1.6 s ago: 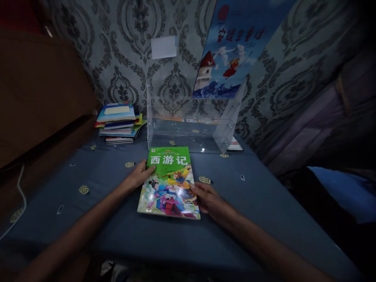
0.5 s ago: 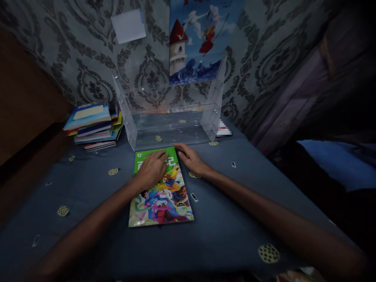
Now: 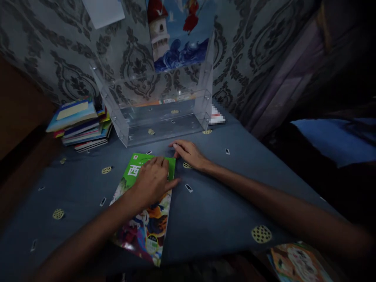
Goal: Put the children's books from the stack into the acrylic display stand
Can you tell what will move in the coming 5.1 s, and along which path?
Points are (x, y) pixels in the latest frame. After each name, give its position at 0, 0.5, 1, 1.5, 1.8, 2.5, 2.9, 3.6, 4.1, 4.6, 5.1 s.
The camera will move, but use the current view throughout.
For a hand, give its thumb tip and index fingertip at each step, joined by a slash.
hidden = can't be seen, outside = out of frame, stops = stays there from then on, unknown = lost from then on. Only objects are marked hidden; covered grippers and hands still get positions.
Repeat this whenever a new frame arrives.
green Journey to the West book: (147, 200) (145, 199) (135, 199) (138, 200) (133, 199) (130, 183) (132, 173) stops
left hand: (176, 177)/(168, 168) (172, 177)/(167, 176) (164, 181)/(163, 179) (165, 180)/(163, 178) (153, 213)/(160, 186) (142, 224)/(141, 191) (145, 208)/(146, 188) (140, 205)/(147, 192) (144, 210)/(148, 193) (151, 162)/(155, 153) (154, 168)/(156, 156)
right hand: (173, 145)/(167, 147) (180, 147)/(173, 149) (181, 147)/(173, 149) (178, 157)/(169, 160) (170, 171)/(169, 172) (153, 154)/(151, 155) (152, 155)/(146, 150) (158, 182)/(149, 178) (162, 221)/(150, 209) (163, 220)/(151, 209) (164, 216)/(151, 209)

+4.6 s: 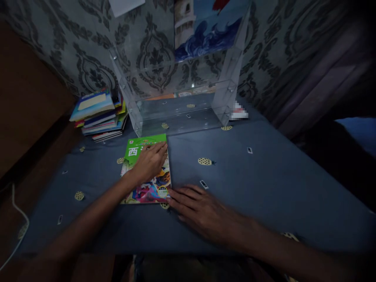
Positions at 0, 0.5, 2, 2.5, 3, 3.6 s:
green Journey to the West book: (147, 166) (146, 166) (142, 170) (143, 168) (143, 173) (147, 171)
left hand: (165, 155)/(169, 146) (168, 162)/(170, 150) (118, 210)/(126, 199) (127, 169)/(125, 158) (128, 166)/(126, 167) (119, 163)/(122, 152)
right hand: (177, 213)/(164, 201) (178, 209)/(165, 201) (127, 169)/(126, 156) (153, 182)/(154, 162) (157, 182)/(158, 158) (164, 157)/(162, 150)

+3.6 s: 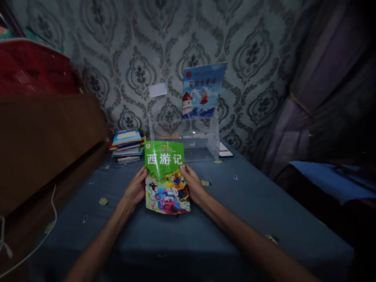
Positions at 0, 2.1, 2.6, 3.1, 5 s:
green Journey to the West book: (166, 177) (176, 163) (190, 136) (210, 95) (201, 110)
right hand: (179, 166)/(176, 165) (193, 157)/(185, 154) (209, 130)/(201, 128) (229, 93)/(223, 88) (220, 86)/(212, 93)

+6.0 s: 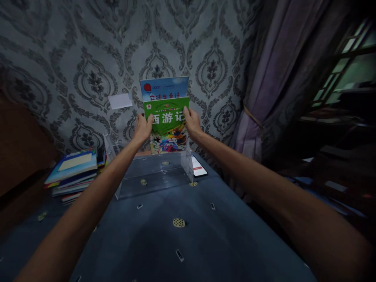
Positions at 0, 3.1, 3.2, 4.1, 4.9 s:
blue little carp book: (73, 165) (73, 165) (75, 163) (69, 191) (104, 280)

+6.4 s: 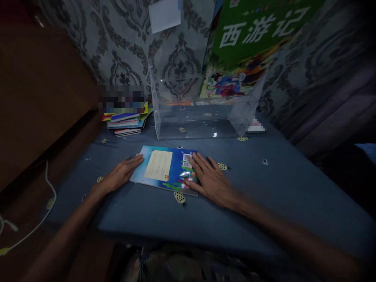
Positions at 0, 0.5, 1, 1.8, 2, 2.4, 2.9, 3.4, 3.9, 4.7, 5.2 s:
blue little carp book: (166, 168) (166, 167) (168, 168) (165, 168) (165, 169) (164, 169) (163, 168) (164, 170) (165, 172) (185, 219) (178, 187)
left hand: (137, 168)/(145, 159) (171, 169)/(177, 160) (152, 158)/(157, 151) (169, 202)/(186, 195) (153, 200)/(167, 190) (134, 191)/(142, 179) (126, 186)/(132, 176) (127, 186)/(138, 173) (137, 193)/(139, 177) (156, 232)/(168, 213) (134, 174)/(133, 170)
right hand: (184, 181)/(185, 157) (184, 182)/(185, 158) (184, 182)/(186, 158) (188, 179)/(187, 159) (187, 180)/(187, 159) (176, 180)/(172, 164) (138, 171)/(133, 164) (141, 191)/(131, 191) (173, 200)/(162, 186) (230, 267)/(207, 251) (220, 198)/(214, 197)

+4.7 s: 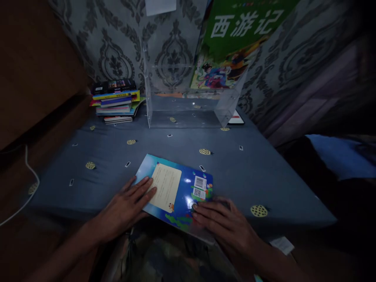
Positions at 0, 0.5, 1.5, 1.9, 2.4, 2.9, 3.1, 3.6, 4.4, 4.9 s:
blue little carp book: (174, 193) (169, 163) (164, 156) (167, 158) (168, 161) (165, 154) (164, 153) (163, 152) (163, 152) (164, 148)
left hand: (147, 208)/(158, 189) (128, 153)/(126, 150) (151, 141)/(154, 135) (151, 140)/(154, 135) (151, 141)/(154, 135) (149, 133)/(153, 130) (149, 134)/(153, 130) (161, 135)/(169, 132) (172, 133)/(181, 131) (175, 154)/(185, 155)
right hand: (209, 226)/(192, 215) (204, 167)/(200, 168) (167, 159)/(159, 150) (167, 141)/(165, 133) (177, 137)/(177, 132) (174, 131)/(174, 128) (177, 132)/(177, 128) (183, 129)/(177, 128) (185, 130)/(178, 123) (179, 132)/(177, 127)

